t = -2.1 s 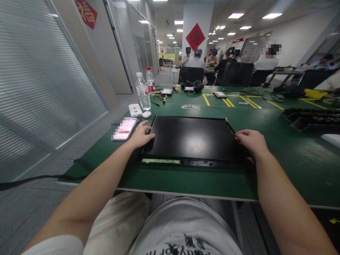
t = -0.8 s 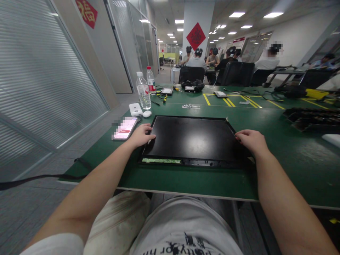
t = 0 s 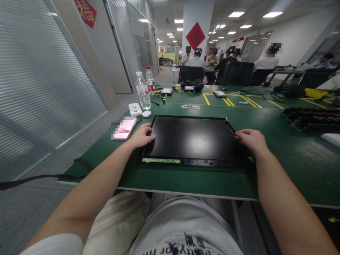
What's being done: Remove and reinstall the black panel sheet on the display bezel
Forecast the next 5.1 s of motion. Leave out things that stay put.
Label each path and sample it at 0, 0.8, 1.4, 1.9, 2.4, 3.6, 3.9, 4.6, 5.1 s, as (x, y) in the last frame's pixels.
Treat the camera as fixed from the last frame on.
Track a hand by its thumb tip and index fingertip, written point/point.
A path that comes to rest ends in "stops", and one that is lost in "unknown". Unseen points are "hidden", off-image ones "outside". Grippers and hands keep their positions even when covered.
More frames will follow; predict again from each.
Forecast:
left hand: (157, 137)/(154, 133) (157, 138)/(153, 134) (156, 136)/(153, 133) (157, 137)/(153, 133) (156, 136)/(153, 133) (164, 141)/(165, 134) (167, 151)/(170, 141) (166, 157)/(175, 146) (166, 157)/(173, 150)

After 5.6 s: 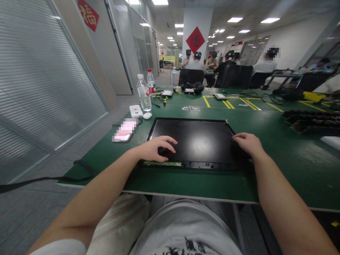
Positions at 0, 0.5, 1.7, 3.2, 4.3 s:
black panel sheet: (192, 140) (192, 139) (194, 137) (193, 136) (194, 128)
left hand: (167, 159)/(174, 154) (155, 136)/(155, 129) (152, 132)/(156, 128) (159, 134)/(158, 125) (152, 125)/(153, 117)
right hand: (235, 139)/(232, 140) (238, 139)/(234, 139) (239, 142)/(239, 141) (237, 142)/(237, 141) (240, 132)/(242, 131)

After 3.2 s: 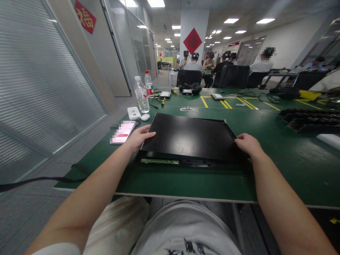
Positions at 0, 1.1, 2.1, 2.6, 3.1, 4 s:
black panel sheet: (191, 136) (192, 129) (225, 123) (255, 121) (259, 126) (252, 125)
left hand: (157, 135)/(156, 126) (149, 127)/(150, 118) (155, 125)/(152, 132) (158, 133)/(156, 138) (159, 135)/(157, 140) (160, 140)/(159, 142)
right hand: (235, 142)/(235, 140) (237, 131)/(239, 130) (266, 127)/(263, 125) (283, 123)/(271, 123) (283, 131)/(287, 133) (264, 138)/(269, 134)

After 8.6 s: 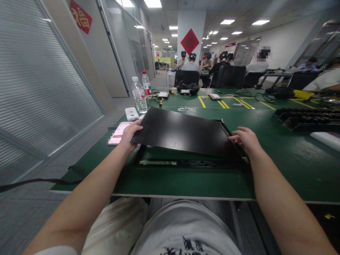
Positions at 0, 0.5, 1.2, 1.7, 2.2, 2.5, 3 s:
left hand: (143, 128)/(147, 121) (147, 130)/(151, 123) (149, 130)/(150, 126) (152, 132)/(150, 127) stops

